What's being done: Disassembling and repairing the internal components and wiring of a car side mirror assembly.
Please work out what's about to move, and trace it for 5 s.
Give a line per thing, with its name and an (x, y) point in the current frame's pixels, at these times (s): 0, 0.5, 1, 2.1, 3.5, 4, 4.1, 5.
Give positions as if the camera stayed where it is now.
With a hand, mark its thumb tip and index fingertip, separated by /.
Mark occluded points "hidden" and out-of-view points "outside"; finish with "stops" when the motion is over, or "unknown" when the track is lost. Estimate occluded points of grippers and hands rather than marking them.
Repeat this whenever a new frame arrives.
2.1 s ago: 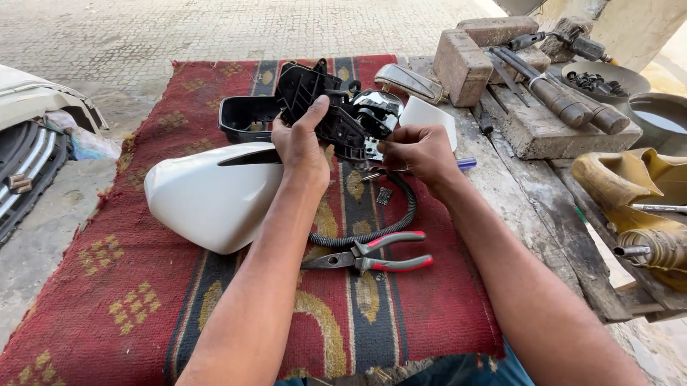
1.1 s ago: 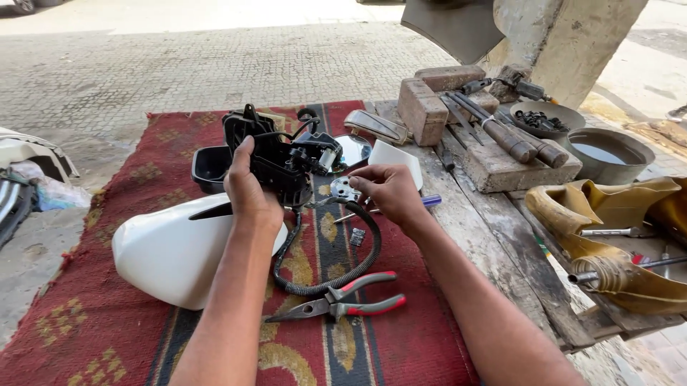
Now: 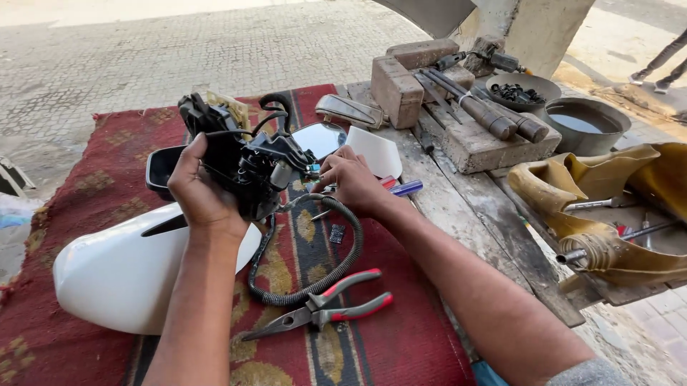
black mirror mechanism with cable: (245, 163) (266, 165) (274, 165) (263, 156) (227, 156) (224, 153) (223, 152) (234, 156)
silver metal plate: (316, 183) (302, 184) stops
red-handled screwdriver: (384, 183) (384, 183) (384, 183) (384, 183) (384, 183) (359, 200) (363, 209) (358, 220)
left hand: (202, 135)/(222, 126) (241, 139)/(240, 139) (241, 148)/(240, 156) (257, 130)/(213, 119) (171, 131)/(203, 121) (166, 132)/(199, 120) (169, 130)/(200, 118) (179, 132)/(208, 122)
right hand: (313, 203)/(312, 198) (324, 140)/(320, 118) (330, 179)/(315, 138) (319, 185)/(322, 178) (330, 191)/(332, 191) (375, 204)/(360, 199) (374, 214)/(361, 210) (344, 203)/(335, 195)

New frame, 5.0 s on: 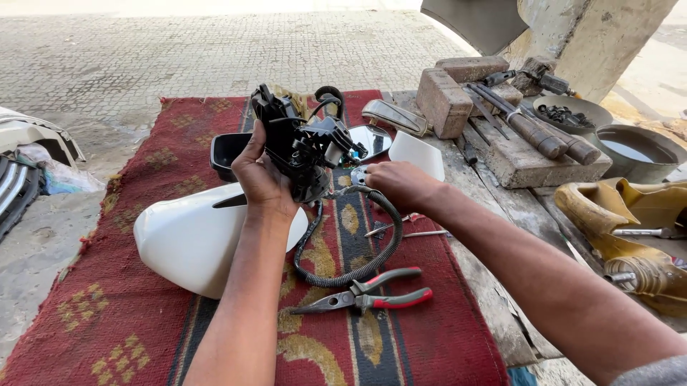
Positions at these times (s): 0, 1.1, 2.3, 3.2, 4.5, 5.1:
black mirror mechanism with cable: (298, 147) (296, 148) (295, 146) (311, 155) (335, 158) (338, 153)
silver metal plate: (361, 175) (361, 175) (376, 179) (357, 193) (357, 193) hidden
small white plastic cover: (419, 155) (419, 155) (419, 155) (407, 148) (426, 148) (459, 124)
left hand: (256, 120)/(280, 114) (257, 118)/(284, 108) (257, 119)/(281, 109) (268, 122)/(289, 112) (294, 125)/(315, 121) (316, 131)/(317, 129)
right hand: (385, 204)/(377, 195) (403, 182)/(400, 181) (384, 178)/(384, 166) (404, 174)/(414, 132) (405, 131)/(423, 114) (374, 118)/(375, 111)

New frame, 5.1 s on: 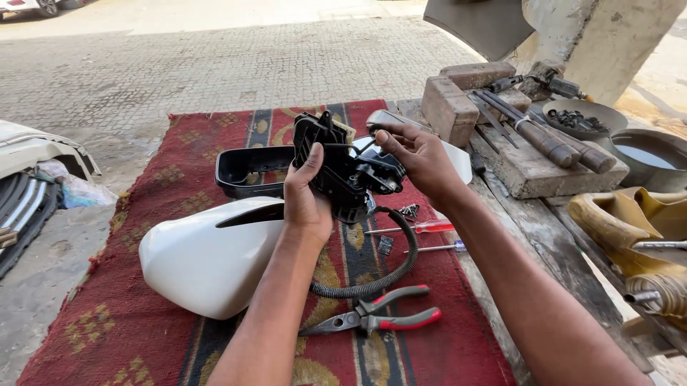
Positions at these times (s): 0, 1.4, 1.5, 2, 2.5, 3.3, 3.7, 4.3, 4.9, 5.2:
black mirror mechanism with cable: (341, 169) (344, 167) (348, 170) (344, 163) (341, 162) (317, 170) (329, 167) (340, 188) stops
red and grey needle-nose pliers: (364, 316) (364, 316) (364, 316) (364, 316) (364, 316) (364, 316) (364, 320) (405, 175) (371, 181) (364, 183)
left hand: (318, 148)/(319, 146) (347, 169)/(315, 148) (350, 173)/(319, 150) (345, 179)/(323, 150) (346, 164)/(326, 153) (308, 160)/(306, 148) (322, 163)/(304, 149) (327, 181)/(329, 175) (337, 191)/(330, 168) (331, 186)/(334, 174)
right hand: (376, 134)/(378, 125) (389, 135)/(397, 160) (388, 133)/(393, 161) (387, 176)/(383, 144) (396, 167)/(386, 155) (374, 276)/(361, 275) (387, 325)/(363, 312) (424, 182)/(392, 180) (400, 165)/(382, 176) (398, 165)/(395, 172)

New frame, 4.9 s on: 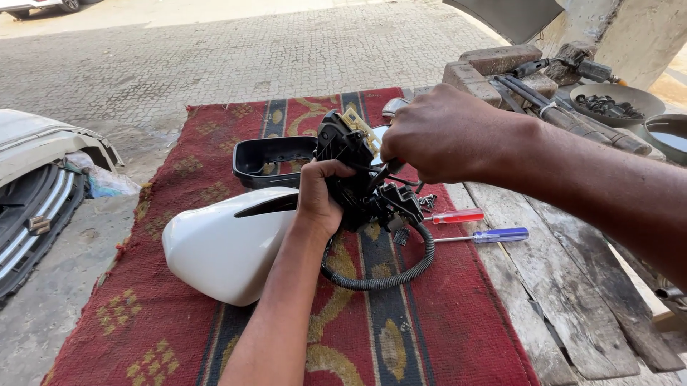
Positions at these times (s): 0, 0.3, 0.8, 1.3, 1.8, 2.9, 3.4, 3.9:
red and grey needle-nose pliers: (389, 168) (382, 171) (377, 169) (379, 177) (378, 171) (376, 184) (382, 169) (471, 72)
left hand: (354, 179)/(347, 156) (349, 174)/(351, 162) (351, 179)/(342, 163) (358, 182)/(352, 155) (349, 181)/(343, 158) (350, 178)/(350, 164) (350, 179)/(349, 167) (345, 177)/(344, 171)
right hand: (420, 152)/(401, 163) (418, 151)/(414, 159) (394, 166)/(415, 150) (406, 165)/(408, 158) (391, 165)/(415, 156) (387, 174)/(405, 165) (397, 156)/(428, 154) (507, 75)/(493, 79)

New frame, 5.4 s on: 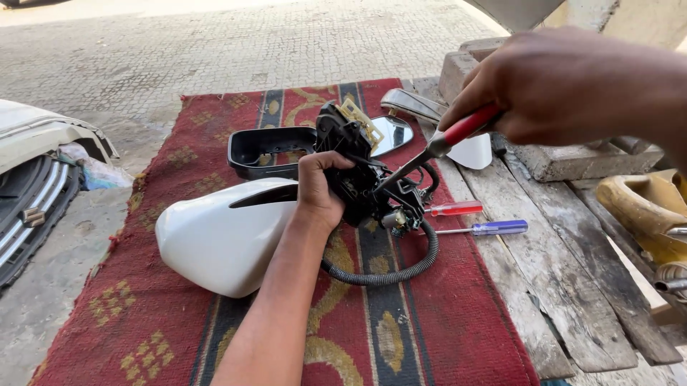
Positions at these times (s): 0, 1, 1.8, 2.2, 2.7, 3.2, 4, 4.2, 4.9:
red and grey needle-nose pliers: (440, 144) (389, 167) (388, 171) (396, 164) (394, 157) (395, 143) (456, 123) (444, 138) (454, 117)
small metal washer: hidden hidden hidden hidden hidden (360, 182) (418, 155) (413, 167) (417, 169)
left hand: (348, 167)/(347, 157) (354, 170)/(350, 152) (357, 169)/(349, 150) (358, 171)/(354, 149) (357, 170)/(345, 152) (354, 172)/(341, 151) (351, 172)/(346, 155) (361, 179)/(359, 151) (350, 171)/(349, 157)
right hand: (515, 121)/(441, 132) (400, 166)/(420, 153) (424, 155)/(427, 156) (446, 146)/(445, 156) (439, 130)/(418, 157) (448, 110)/(412, 140) (487, 107)/(469, 121) (465, 130)/(453, 134) (495, 106)/(467, 119)

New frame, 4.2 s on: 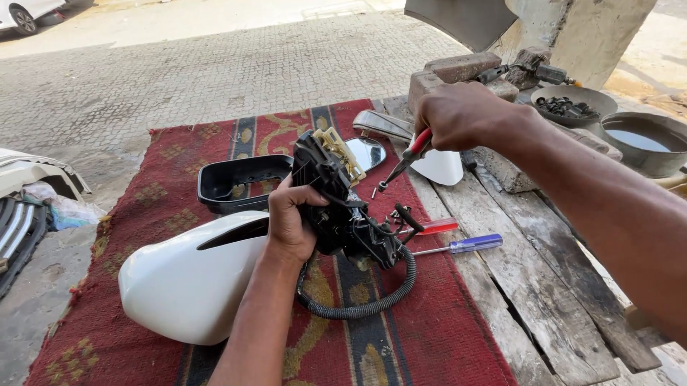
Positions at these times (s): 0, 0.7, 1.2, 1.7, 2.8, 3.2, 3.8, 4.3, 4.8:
black mirror mechanism with cable: (338, 202) (333, 197) (331, 198) (329, 196) (325, 192) (326, 192) (321, 188) stops
red and grey needle-nose pliers: (411, 154) (417, 135) (425, 132) (401, 126) (358, 193) (360, 194) (347, 193) (344, 197) (355, 186)
left hand: (329, 204)/(326, 176) (318, 197)/(317, 182) (314, 196)/(312, 189) (316, 189)/(315, 182) (319, 194)/(303, 171) (320, 192)/(303, 168) (323, 190)/(302, 165) (323, 189)/(299, 169) (321, 192)/(299, 170)
right hand: (430, 146)/(419, 150) (454, 123)/(430, 136) (433, 131)/(439, 146) (430, 151)/(421, 137) (383, 194)/(379, 185) (397, 196)/(392, 195) (378, 193)/(378, 197) (369, 186)/(367, 192) (394, 177)/(392, 186)

